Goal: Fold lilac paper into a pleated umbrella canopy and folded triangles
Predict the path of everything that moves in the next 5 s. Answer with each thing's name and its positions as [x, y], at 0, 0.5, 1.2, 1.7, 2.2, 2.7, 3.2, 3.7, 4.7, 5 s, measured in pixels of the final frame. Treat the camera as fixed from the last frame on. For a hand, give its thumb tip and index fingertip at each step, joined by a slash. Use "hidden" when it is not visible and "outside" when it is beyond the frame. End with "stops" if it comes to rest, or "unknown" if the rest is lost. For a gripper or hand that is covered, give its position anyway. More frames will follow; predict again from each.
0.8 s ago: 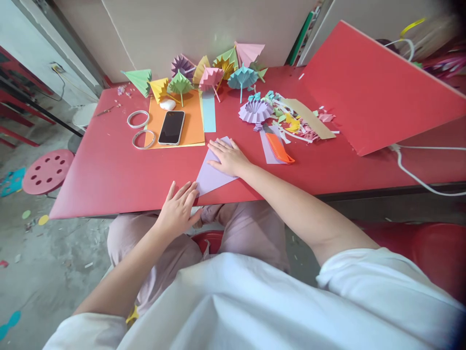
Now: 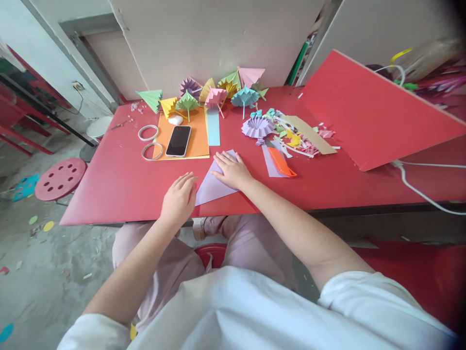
lilac paper sheet: [218, 182] [231, 175] [228, 172] [227, 177] [218, 179] [230, 181] stops
left hand: [193, 185]/[199, 178] [222, 178]/[222, 167] [220, 178]/[222, 172] [222, 182]/[224, 178] [210, 184]/[215, 176] [222, 188]/[226, 180] [221, 190]/[226, 176] stops
right hand: [212, 171]/[213, 156] [243, 155]/[239, 148] [245, 159]/[242, 155] [234, 163]/[227, 160] [221, 176]/[213, 171] [231, 175]/[226, 167] [228, 178]/[226, 166] stops

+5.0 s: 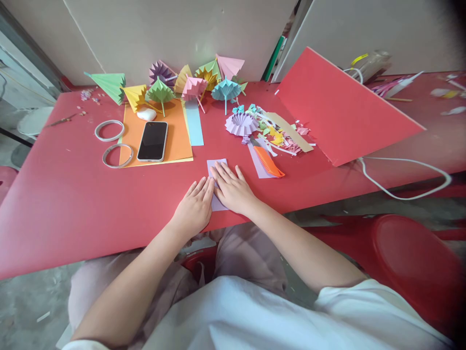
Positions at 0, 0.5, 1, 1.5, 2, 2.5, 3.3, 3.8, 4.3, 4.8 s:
left hand: [208, 200]/[213, 182] [208, 199]/[207, 181] [209, 200]/[208, 181] [213, 202]/[208, 181] [210, 201]/[209, 181] [209, 199]/[210, 193] stops

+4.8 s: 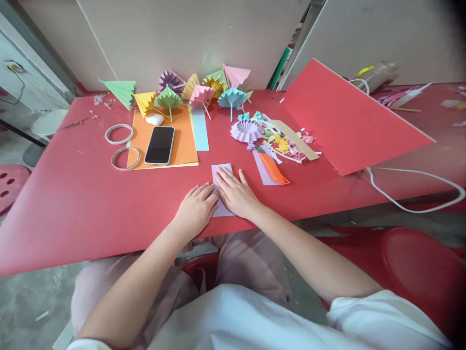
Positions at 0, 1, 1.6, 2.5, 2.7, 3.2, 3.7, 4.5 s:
right hand: [219, 188]/[212, 173] [217, 190]/[214, 174] [218, 194]/[215, 176] [215, 196]/[214, 176] [214, 197]/[214, 175] unknown

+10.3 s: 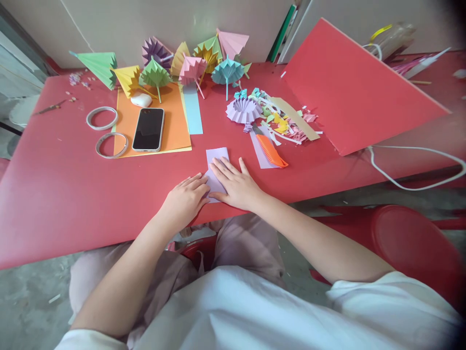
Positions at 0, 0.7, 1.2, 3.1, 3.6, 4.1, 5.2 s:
left hand: [209, 198]/[209, 193] [209, 199]/[208, 191] [209, 198]/[211, 189] [222, 234]/[236, 226] [211, 179]/[218, 176] [212, 179]/[218, 174] [215, 183]/[224, 168]

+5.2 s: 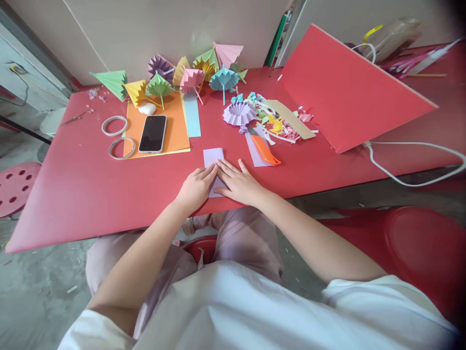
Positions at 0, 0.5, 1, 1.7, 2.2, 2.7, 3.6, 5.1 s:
left hand: [211, 180]/[220, 167] [209, 180]/[220, 164] [207, 188]/[211, 186] [207, 188]/[209, 186] [207, 188]/[211, 183] [208, 188]/[212, 183] [202, 185]/[209, 177] [204, 187]/[210, 181]

